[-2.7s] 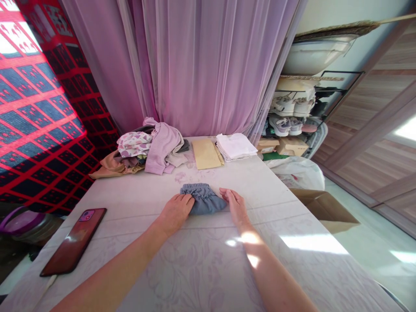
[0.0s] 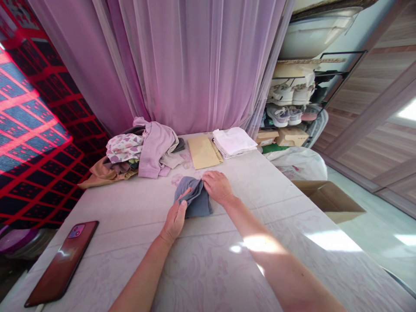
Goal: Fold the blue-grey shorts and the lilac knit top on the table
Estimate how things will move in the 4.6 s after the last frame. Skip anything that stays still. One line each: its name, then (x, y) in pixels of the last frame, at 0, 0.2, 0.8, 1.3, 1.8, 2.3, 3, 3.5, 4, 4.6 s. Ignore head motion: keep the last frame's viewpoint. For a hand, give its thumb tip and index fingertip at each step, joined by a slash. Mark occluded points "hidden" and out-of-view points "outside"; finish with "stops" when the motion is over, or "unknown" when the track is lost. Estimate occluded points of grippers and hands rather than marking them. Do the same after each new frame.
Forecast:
blue-grey shorts: (194, 197) (194, 195) (193, 195) (193, 198) (193, 200) (199, 190) (208, 151) (206, 150) stops
lilac knit garment: (155, 148) (155, 148) (155, 148) (155, 148) (155, 148) (155, 148) (155, 148) (155, 148) (156, 146) (161, 161)
left hand: (184, 201)/(191, 189) (202, 214)/(197, 191) (204, 217)/(205, 199) (209, 223)/(207, 202) (182, 195)/(176, 192) (194, 178)/(189, 177) (209, 154)/(206, 148) (213, 158)/(211, 151) (150, 152)/(144, 145) (155, 174)/(154, 175)
right hand: (204, 181)/(201, 181) (206, 178)/(204, 179) (210, 186)/(201, 183) (203, 189)/(195, 187) (224, 188)/(218, 188) (232, 182)/(226, 182) (226, 181)/(221, 183) (225, 183)/(219, 184) stops

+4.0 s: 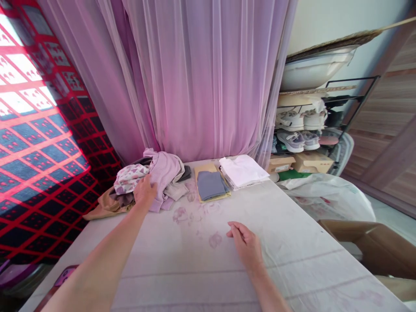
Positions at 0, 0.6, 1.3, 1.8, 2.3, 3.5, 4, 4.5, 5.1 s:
lilac knit garment: (162, 176) (163, 195) (172, 221) (203, 237) (197, 245) (217, 229) (219, 232) stops
left hand: (156, 182)/(150, 175) (155, 211)/(154, 211) (163, 211)/(160, 202) (211, 259)/(217, 260) (165, 230)/(169, 227) (185, 249)/(178, 252) (153, 222)/(144, 230) (143, 195)/(146, 197) (168, 263)/(171, 255)
right hand: (232, 225)/(226, 225) (231, 225)/(226, 225) (231, 227)/(226, 226) (231, 227)/(230, 212) (207, 253)/(213, 222) unknown

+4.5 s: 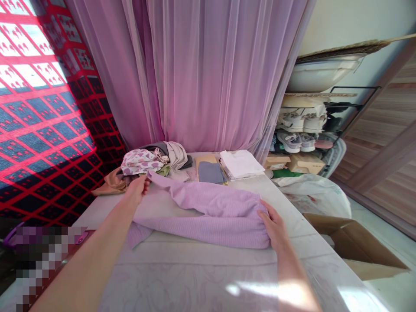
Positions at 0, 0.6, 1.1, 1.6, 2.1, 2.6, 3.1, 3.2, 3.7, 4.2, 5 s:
lilac knit garment: (214, 213) (216, 215) (216, 226) (216, 225) (206, 226) (207, 229) (203, 229) (204, 231) (205, 228) (204, 229) (201, 230)
left hand: (148, 176)/(151, 179) (170, 234)/(172, 228) (167, 221)/(162, 222) unknown
right hand: (258, 210)/(257, 201) (255, 213)/(253, 204) (266, 216)/(261, 210) (264, 218)/(259, 209) (246, 212)/(241, 204) (254, 211)/(249, 207) (260, 228)/(258, 216) (265, 233)/(260, 220) (249, 203)/(251, 197) (238, 190)/(243, 188) (223, 198)/(225, 190)

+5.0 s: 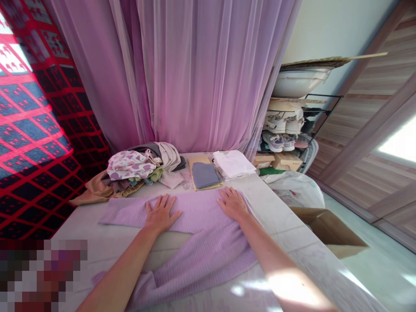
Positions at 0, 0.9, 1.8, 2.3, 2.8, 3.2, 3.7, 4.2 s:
left hand: (180, 210)/(175, 197) (141, 208)/(138, 198) (142, 187)/(137, 180) (132, 203)/(131, 194) (119, 203)/(114, 207) (112, 204)/(106, 203) (142, 208)/(138, 198) (141, 207)/(137, 197)

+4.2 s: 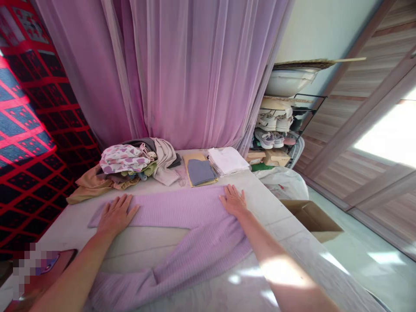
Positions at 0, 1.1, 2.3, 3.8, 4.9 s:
left hand: (135, 206)/(131, 195) (183, 281)/(184, 260) (179, 277)/(181, 262) (178, 274)/(175, 270) (179, 269)/(178, 254)
right hand: (219, 194)/(223, 187) (238, 226)/(230, 223) (251, 223)/(246, 219) (253, 225)/(252, 219) (249, 237)/(245, 224)

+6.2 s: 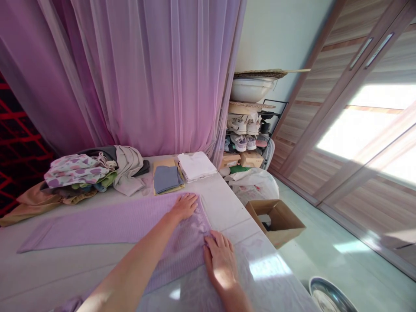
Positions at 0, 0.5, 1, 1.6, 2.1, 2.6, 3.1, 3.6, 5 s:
lilac knit garment: (146, 230) (149, 233) (149, 237) (148, 240) (148, 223) (140, 218) (139, 219) (151, 221) (160, 220)
left hand: (195, 203)/(198, 197) (198, 205)/(199, 197) (184, 245)/(188, 235) (151, 282)/(158, 277) (150, 231)/(147, 223) (141, 205)/(141, 206) (135, 209)/(135, 202) (118, 241)/(117, 217) (93, 213)/(88, 222)
right hand: (208, 246)/(203, 240) (208, 246)/(204, 239) (208, 245)/(204, 239) (216, 249)/(207, 238) (204, 208)/(204, 210) (195, 190)/(197, 191) (192, 198)/(198, 196) (208, 198)/(214, 195) (216, 199)/(218, 196)

